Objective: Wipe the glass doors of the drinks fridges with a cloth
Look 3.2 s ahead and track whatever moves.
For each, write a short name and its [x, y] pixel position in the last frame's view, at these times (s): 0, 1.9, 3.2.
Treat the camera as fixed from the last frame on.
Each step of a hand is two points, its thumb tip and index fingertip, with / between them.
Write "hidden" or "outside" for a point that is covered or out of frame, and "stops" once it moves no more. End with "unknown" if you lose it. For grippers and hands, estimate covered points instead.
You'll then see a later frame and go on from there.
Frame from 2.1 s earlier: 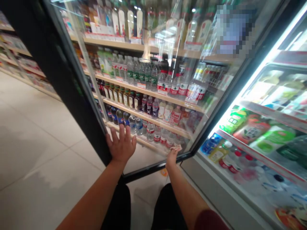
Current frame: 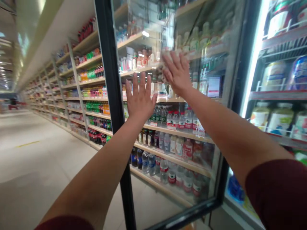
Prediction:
patterned cleaning cloth: [172, 66] [177, 79] outside
left hand: [156, 96]/[151, 75] [153, 103]/[148, 84] outside
right hand: [174, 65]/[171, 61] [174, 85]/[173, 73] outside

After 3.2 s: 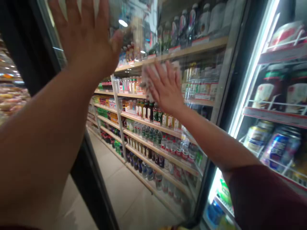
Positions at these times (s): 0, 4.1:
left hand: [118, 43]/outside [111, 59]/[107, 62]
right hand: [153, 88]/[148, 69] [178, 48]/[180, 28]

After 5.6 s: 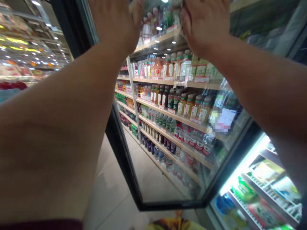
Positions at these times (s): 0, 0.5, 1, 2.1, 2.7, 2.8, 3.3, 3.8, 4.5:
patterned cleaning cloth: hidden hidden hidden outside [239, 29] [208, 41] [231, 9] [169, 63] [128, 55]

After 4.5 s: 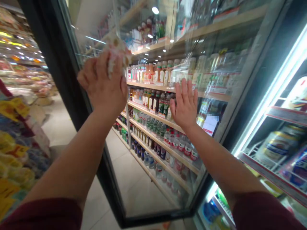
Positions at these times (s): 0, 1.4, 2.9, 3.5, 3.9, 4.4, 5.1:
patterned cleaning cloth: [109, 61] [113, 88] [128, 119] [147, 129] [136, 128] [132, 131] [131, 110]
left hand: [128, 83]/[121, 59] [132, 112]/[124, 93] [144, 133]/[138, 118] [154, 139]/[154, 126] [149, 138]/[145, 124] [145, 138]/[140, 124] [145, 129]/[137, 111]
right hand: [172, 101]/[176, 82] [173, 102]/[172, 85] [174, 103]/[172, 85] [174, 103]/[172, 88] [175, 104]/[172, 88] [174, 105]/[171, 88] [178, 103]/[176, 90]

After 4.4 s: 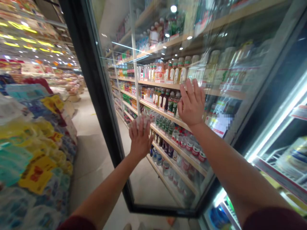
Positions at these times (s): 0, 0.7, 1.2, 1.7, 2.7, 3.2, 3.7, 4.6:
patterned cleaning cloth: [141, 125] [140, 105] [134, 115] [130, 107] [134, 110] [138, 106] [134, 105] [138, 111]
left hand: [152, 132]/[148, 118] [152, 124]/[145, 106] [146, 135]/[138, 118] [142, 126]/[133, 108] [152, 127]/[141, 111] [150, 124]/[143, 108] [149, 122]/[140, 105] [151, 131]/[146, 116]

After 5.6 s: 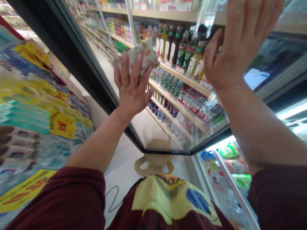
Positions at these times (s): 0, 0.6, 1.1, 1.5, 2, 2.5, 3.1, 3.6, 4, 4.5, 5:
patterned cleaning cloth: [137, 59] [144, 81] [175, 104] [167, 86] [158, 98] [160, 98] [177, 65] [200, 79] [188, 79] [179, 42] [183, 53]
left hand: [157, 92]/[152, 67] [128, 101]/[95, 75] [137, 104]/[127, 88] [136, 103]/[134, 90] [136, 104]/[131, 89] [136, 102]/[124, 88] [135, 101]/[123, 86] [147, 87]/[140, 66] [148, 84]/[140, 64] [148, 85]/[142, 64] [148, 85]/[143, 66]
right hand: [228, 28]/outside [141, 99]/[126, 87] [166, 109]/[172, 95] [160, 96]/[159, 79] [154, 102]/[150, 87] [155, 101]/[149, 85] [164, 79]/[169, 52] [183, 88]/[194, 68] [177, 90]/[183, 69] [166, 65]/[170, 26] [170, 71]/[175, 41]

